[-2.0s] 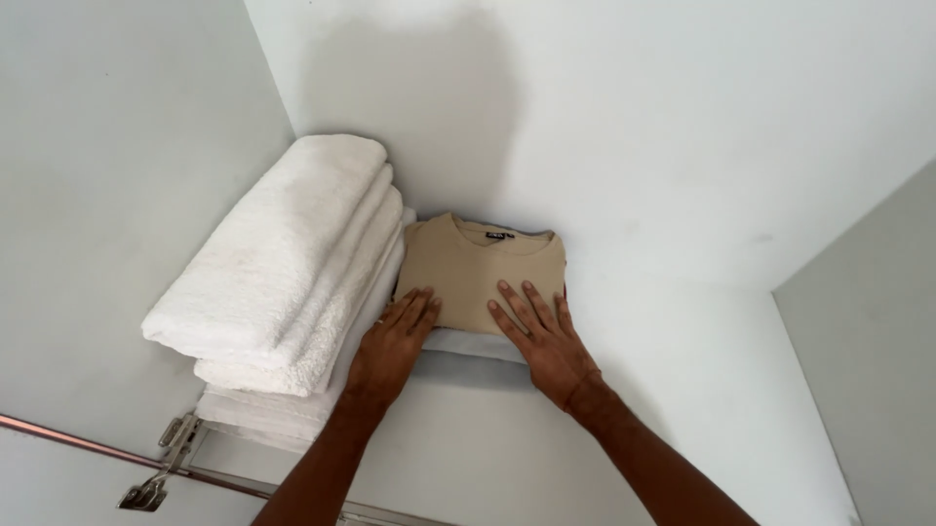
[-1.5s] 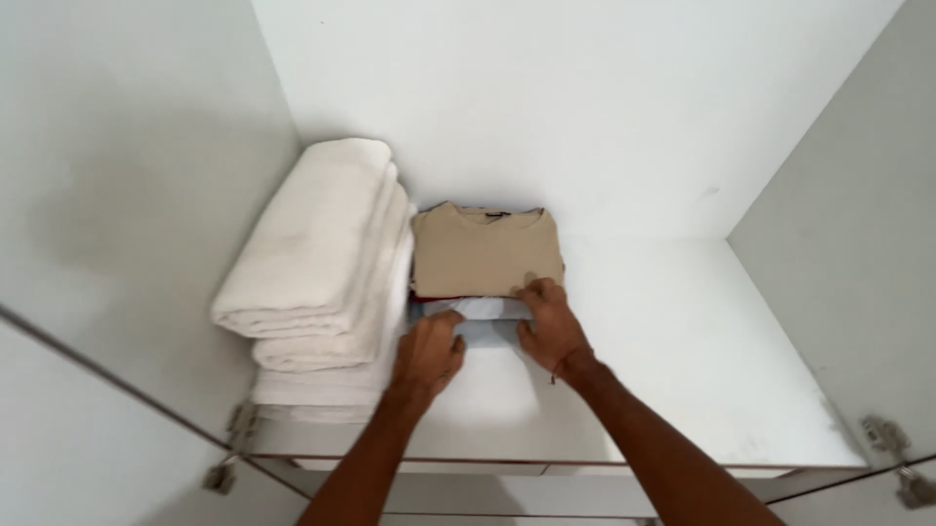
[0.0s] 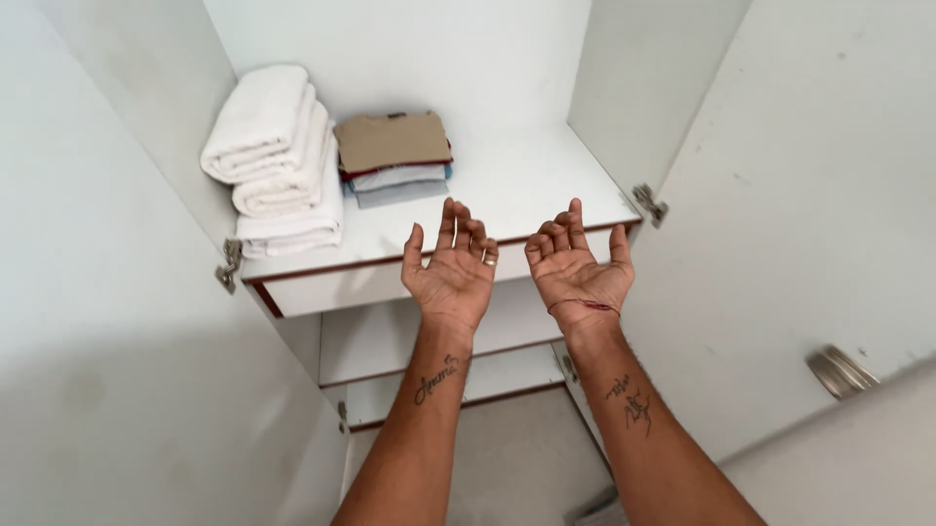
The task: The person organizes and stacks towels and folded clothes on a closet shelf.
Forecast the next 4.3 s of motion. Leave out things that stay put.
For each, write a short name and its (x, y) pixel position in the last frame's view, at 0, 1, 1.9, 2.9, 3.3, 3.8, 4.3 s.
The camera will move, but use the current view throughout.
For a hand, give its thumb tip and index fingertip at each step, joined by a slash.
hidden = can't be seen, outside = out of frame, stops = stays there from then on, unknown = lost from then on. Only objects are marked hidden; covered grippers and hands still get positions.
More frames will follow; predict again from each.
left hand: (417, 223)/(450, 205) (475, 458)/(526, 442) outside (666, 475)/(667, 479) (645, 506)/(637, 501) outside outside
right hand: (618, 221)/(574, 202) outside/(755, 513) outside outside outside outside outside

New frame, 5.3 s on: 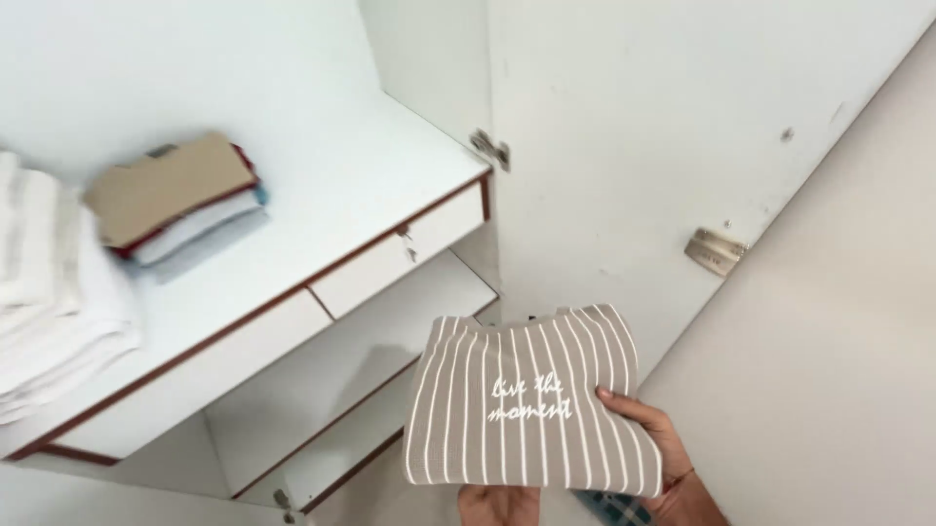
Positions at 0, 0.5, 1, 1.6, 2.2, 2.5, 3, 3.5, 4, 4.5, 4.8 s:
stack of folded shirts with beige top: (173, 193) (173, 193) (173, 193) (173, 193) (173, 193) (173, 193) (173, 193) (223, 146) (222, 149) (222, 149) (208, 144)
brown striped folded shirt: (529, 402) (440, 307) (411, 251) (392, 225) (390, 198) (386, 187) stops
left hand: (487, 492)/(502, 466) (328, 438)/(358, 400) (275, 246)/(311, 223) (287, 210)/(309, 215) (314, 179)/(306, 174) (298, 190)/(301, 198) (242, 155)/(274, 169) (238, 143)/(259, 161) (275, 159)/(298, 171) (226, 180)/(240, 194) (194, 156)/(214, 178)
right hand: (603, 403)/(575, 407) (519, 236)/(476, 250) (480, 183)/(462, 197) (424, 152)/(423, 162) (391, 153)/(405, 141) (343, 150)/(346, 125) (330, 161)/(338, 145) (330, 163)/(337, 143) (325, 171)/(328, 145) (278, 154)/(284, 170) (266, 164)/(270, 184)

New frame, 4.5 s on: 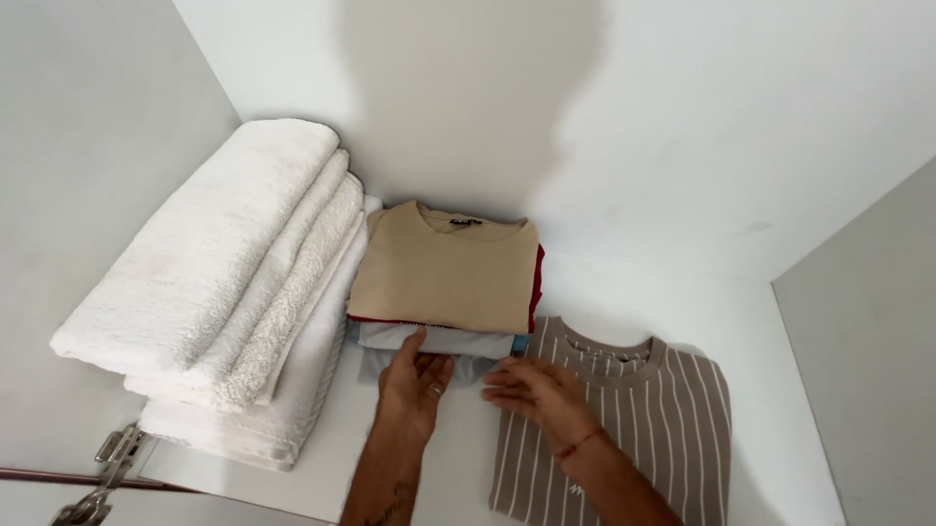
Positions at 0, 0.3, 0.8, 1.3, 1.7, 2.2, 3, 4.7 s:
stack of folded shirts with beige top: (446, 273) (440, 264) (437, 265) (614, 310) (777, 402) (786, 394) (656, 372) (656, 372)
brown striped folded shirt: (617, 432) (617, 432) (617, 432) (617, 432) (617, 432) (617, 432) (617, 432) (596, 494)
light blue-gray folded shirt: (439, 371) (439, 371) (439, 371) (439, 371) (439, 371) (439, 371) (496, 352) hidden
left hand: (422, 329)/(429, 339) (407, 279)/(416, 293) (419, 266)/(426, 273) (616, 343)/(581, 331) (777, 490)/(757, 484) (593, 463)/(583, 428) (523, 333)/(513, 335) (550, 437)/(528, 413)
right hand: (513, 358)/(504, 365) (485, 359)/(472, 365) (485, 360)/(467, 365) (662, 367)/(616, 338) (839, 455)/(783, 423) (844, 432)/(791, 411) (573, 377)/(542, 373) unknown

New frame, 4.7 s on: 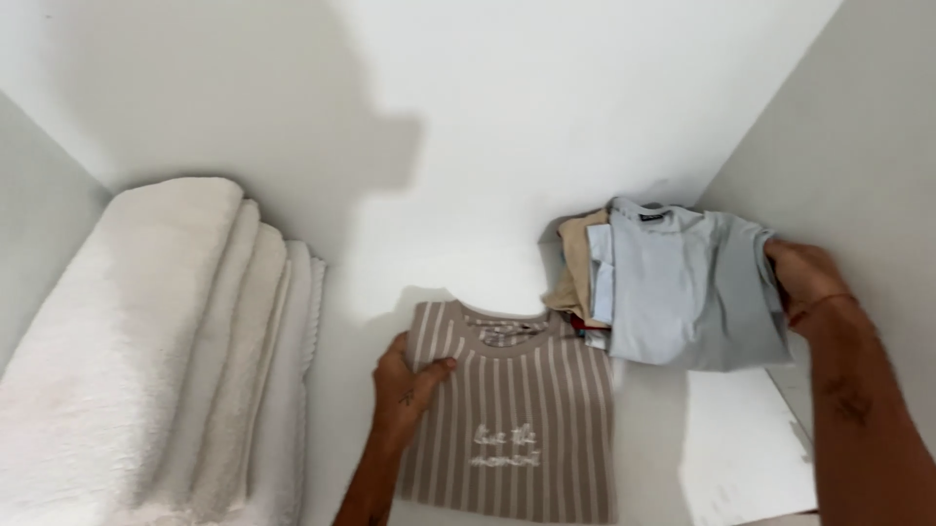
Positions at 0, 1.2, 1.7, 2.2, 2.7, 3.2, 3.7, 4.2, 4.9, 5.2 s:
brown striped folded shirt: (507, 415) (395, 332) stops
light blue-gray folded shirt: hidden (674, 287) (674, 287) (674, 287) (674, 287) (688, 348) (651, 347) (393, 203) (282, 218) (274, 218)
left hand: (453, 362)/(430, 337) (371, 302)/(332, 268) (382, 308)/(340, 279) (381, 319)/(337, 283) (560, 363)/(547, 360) (658, 411)/(645, 433) (587, 369)/(593, 352) (321, 252)/(344, 216) (215, 262)/(212, 299) (213, 298)/(185, 277)

